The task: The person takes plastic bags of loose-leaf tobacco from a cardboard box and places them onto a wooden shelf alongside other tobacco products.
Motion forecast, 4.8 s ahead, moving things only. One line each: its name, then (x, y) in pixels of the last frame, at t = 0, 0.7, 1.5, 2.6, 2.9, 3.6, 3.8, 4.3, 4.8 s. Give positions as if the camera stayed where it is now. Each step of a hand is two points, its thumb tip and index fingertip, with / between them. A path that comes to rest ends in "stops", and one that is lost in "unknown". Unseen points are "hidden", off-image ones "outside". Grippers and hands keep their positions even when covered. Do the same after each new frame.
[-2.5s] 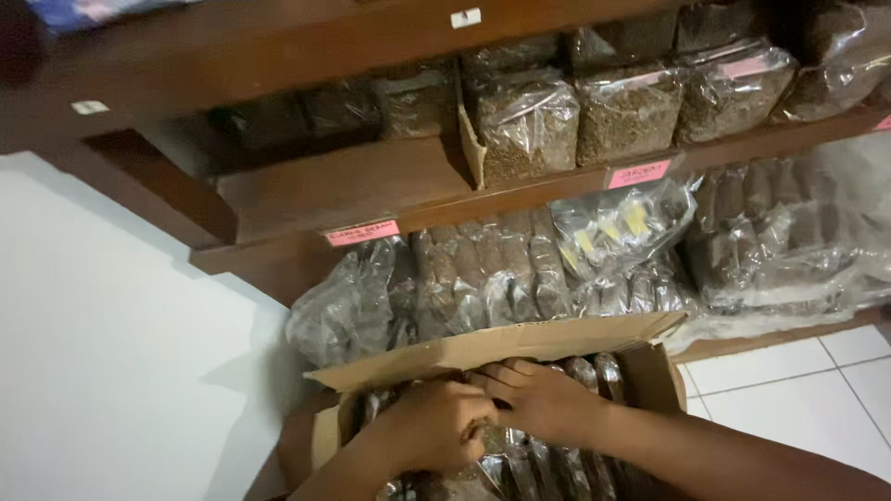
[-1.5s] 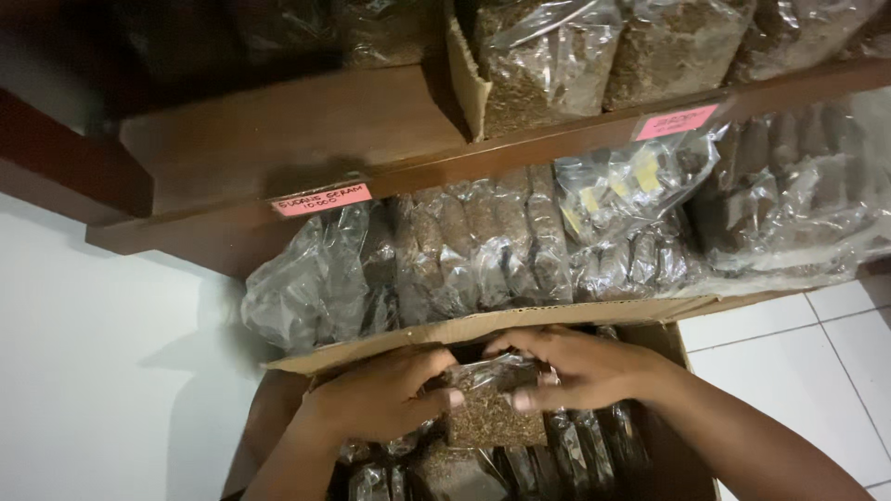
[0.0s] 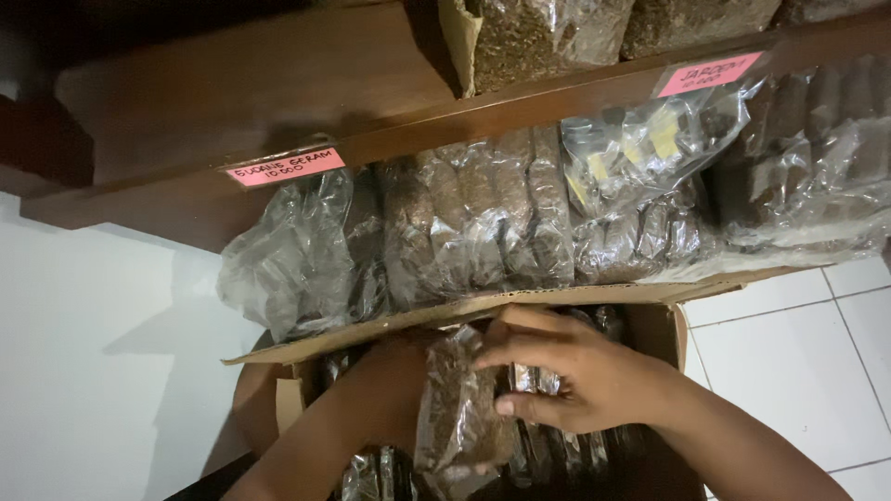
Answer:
clear plastic bag of brown tobacco: (461, 411) (451, 424) (505, 395) (486, 381) (488, 375) (497, 376) (539, 363) (414, 391) (412, 367)
left hand: (486, 427)/(495, 376) (471, 408)/(485, 328) (461, 490)/(487, 348) (467, 385)/(492, 331) (476, 392)/(406, 404) (443, 384)/(409, 409) (432, 393)/(437, 370) (423, 491)/(408, 321) (409, 425)/(357, 333)
right hand: (498, 410)/(473, 372) (498, 435)/(466, 387) (528, 444)/(514, 333) (543, 434)/(556, 392) (532, 401)/(518, 390) (528, 396)/(504, 361) (575, 408)/(552, 298) (497, 383)/(493, 294) (474, 413)/(477, 388)

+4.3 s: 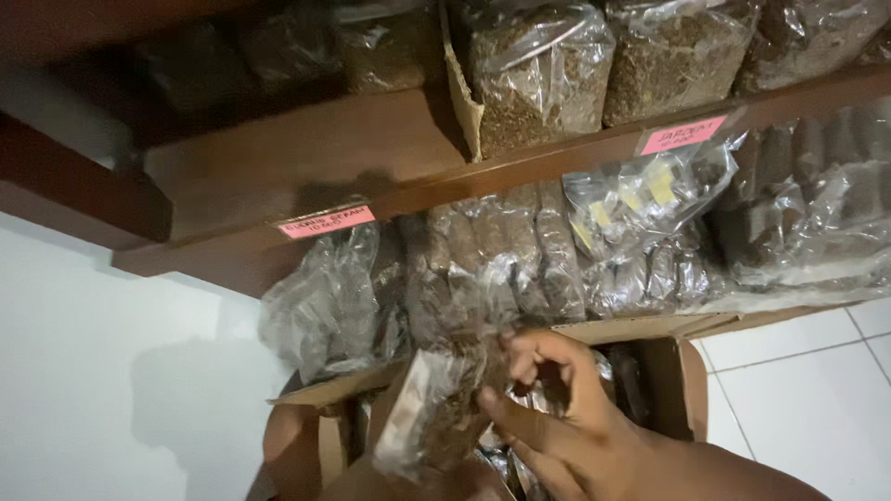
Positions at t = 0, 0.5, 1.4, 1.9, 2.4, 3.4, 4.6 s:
clear plastic bag of brown tobacco: (443, 408) (441, 386) (284, 77) (286, 69) (260, 67) (270, 59) (259, 66)
left hand: (453, 490)/(437, 344) (439, 436)/(393, 357) (264, 118)/(235, 96) (261, 101)/(263, 123) (275, 96)/(244, 76) (289, 105)/(277, 117) (223, 74)/(209, 55)
right hand: (516, 404)/(511, 325) (496, 427)/(498, 403) (333, 75)/(330, 54) (350, 77)/(358, 86) (270, 92)/(315, 69) (279, 82)/(294, 81) (324, 122)/(317, 100)

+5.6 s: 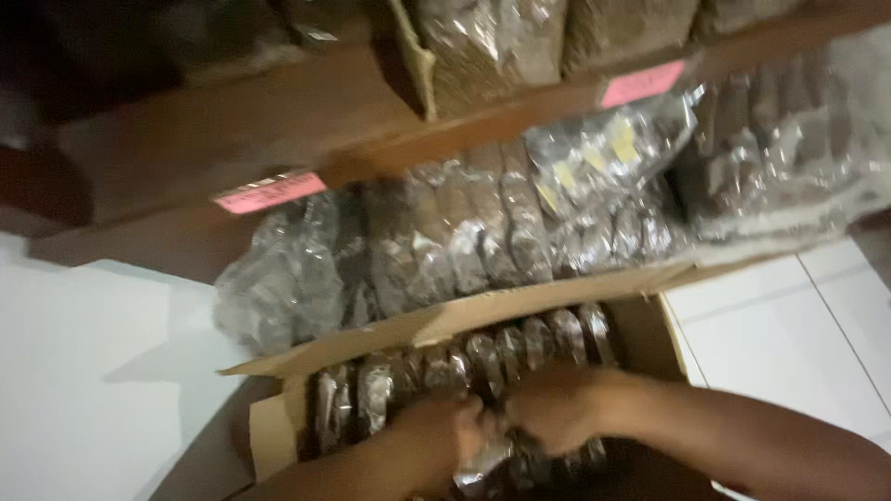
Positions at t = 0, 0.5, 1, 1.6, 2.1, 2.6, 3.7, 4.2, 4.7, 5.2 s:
clear plastic bag of brown tobacco: (484, 452) (497, 424) (481, 436) (478, 430) (484, 426) (474, 416) (497, 430) (501, 411) (500, 415) (526, 418)
left hand: (452, 471)/(479, 433) (494, 475)/(481, 391) (478, 460)/(476, 394) (457, 435)/(466, 370) (478, 405)/(475, 342) (443, 408)/(462, 327) (462, 427)/(464, 342) (460, 422)/(473, 344) (451, 431)/(469, 331) (428, 390)/(470, 349)
right hand: (538, 445)/(536, 440) (493, 448)/(495, 388) (507, 448)/(526, 417) (510, 436)/(468, 375) (497, 463)/(454, 383) (500, 415)/(460, 352) (503, 429)/(465, 393) (493, 390)/(493, 368) (507, 407)/(468, 360) (576, 414)/(550, 455)

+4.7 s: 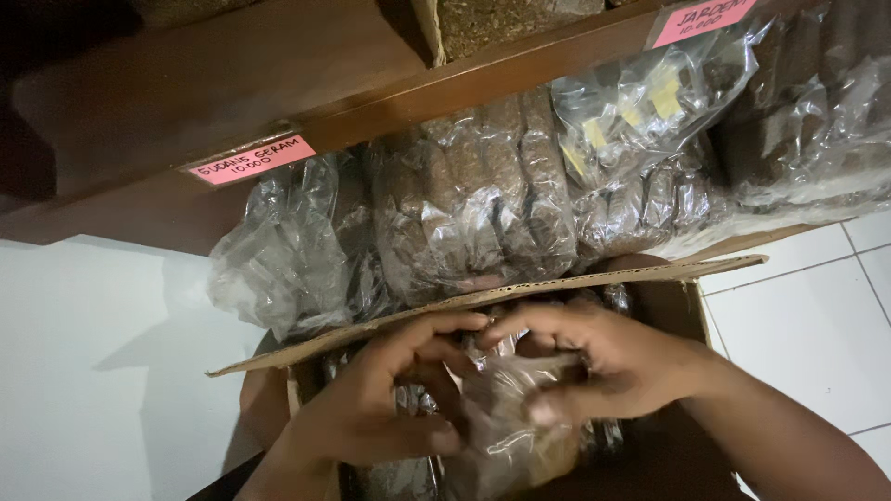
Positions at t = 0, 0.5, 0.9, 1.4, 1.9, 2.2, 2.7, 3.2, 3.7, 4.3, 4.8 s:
clear plastic bag of brown tobacco: (518, 424) (553, 435) (531, 436) (476, 405) (257, 152) outside (74, 12) (100, 27) (138, 14) (93, 11) (79, 12)
left hand: (461, 441)/(481, 319) (433, 401)/(483, 341) (434, 373)/(482, 325) (418, 500)/(441, 341) outside/(2, 222) (75, 81)/outside (99, 66)/(19, 35) (131, 88)/(36, 44) (187, 98)/(100, 37) (107, 96)/(70, 65) (74, 102)/outside
right hand: (526, 415)/(481, 358) (610, 432)/(576, 473) (517, 421)/(460, 359) (469, 406)/(461, 364) (186, 254)/(154, 153) (25, 3)/outside outside (135, 24)/(175, 70) (147, 23)/(185, 63) (43, 27)/(107, 77) (52, 47)/(116, 75)

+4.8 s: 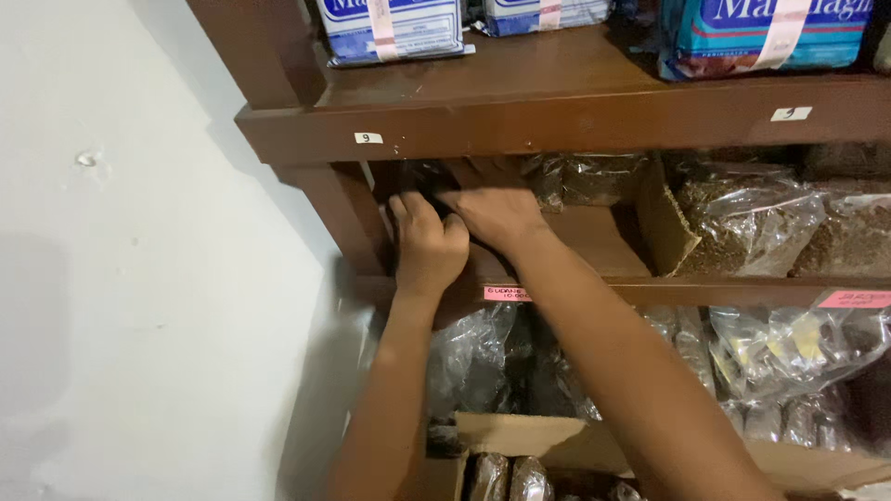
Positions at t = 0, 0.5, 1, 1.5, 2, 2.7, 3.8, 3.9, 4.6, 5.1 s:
clear plastic bag of brown tobacco: (529, 480) (529, 480) (529, 480) (529, 480) (529, 480) outside outside outside outside outside
left hand: (433, 228)/(414, 194) (432, 214)/(441, 225) (442, 230)/(437, 206) (431, 226)/(441, 234) (454, 217)/(430, 184) (594, 449)/(606, 477) outside outside outside outside
right hand: (455, 204)/(472, 223) (453, 194)/(468, 215) (478, 191)/(482, 224) (470, 173)/(479, 206) (485, 190)/(504, 202) outside outside outside outside outside

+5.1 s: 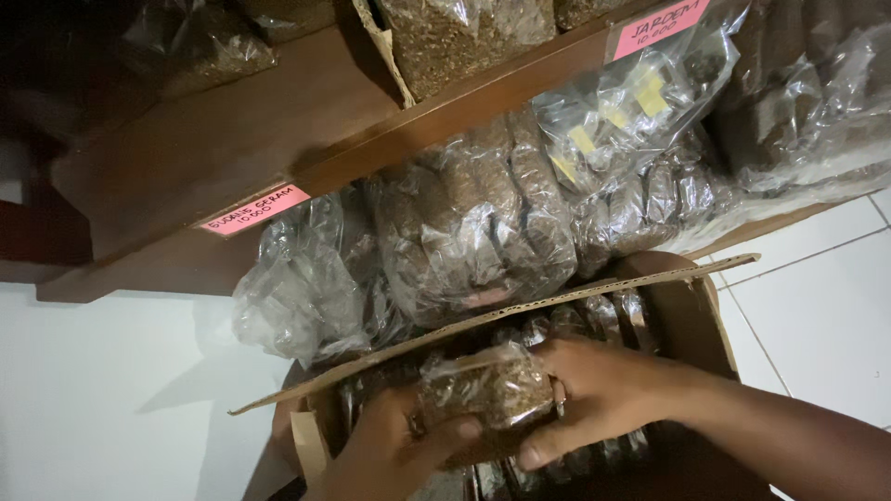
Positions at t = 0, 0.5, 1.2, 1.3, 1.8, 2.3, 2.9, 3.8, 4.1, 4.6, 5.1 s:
clear plastic bag of brown tobacco: (487, 398) (481, 394) (493, 371) (499, 372) (470, 418) (487, 413) (490, 420) (493, 419) (491, 411) stops
left hand: (476, 410)/(492, 384) (486, 431)/(499, 385) (469, 403)/(440, 382) (472, 402)/(433, 397) (462, 441)/(478, 402) (468, 441)/(490, 390) (487, 472)/(509, 409) (490, 485)/(517, 443) (488, 481)/(509, 421) (496, 466)/(510, 410) (489, 462)/(483, 431)
right hand: (523, 465)/(469, 395) (520, 438)/(549, 422) (518, 377)/(514, 336) (518, 378)/(505, 356) (537, 425)/(527, 420) (516, 437)/(512, 434) (525, 482)/(516, 451) (523, 478)/(509, 442) (519, 427)/(581, 423) (508, 426)/(524, 425) (507, 419)/(567, 401)

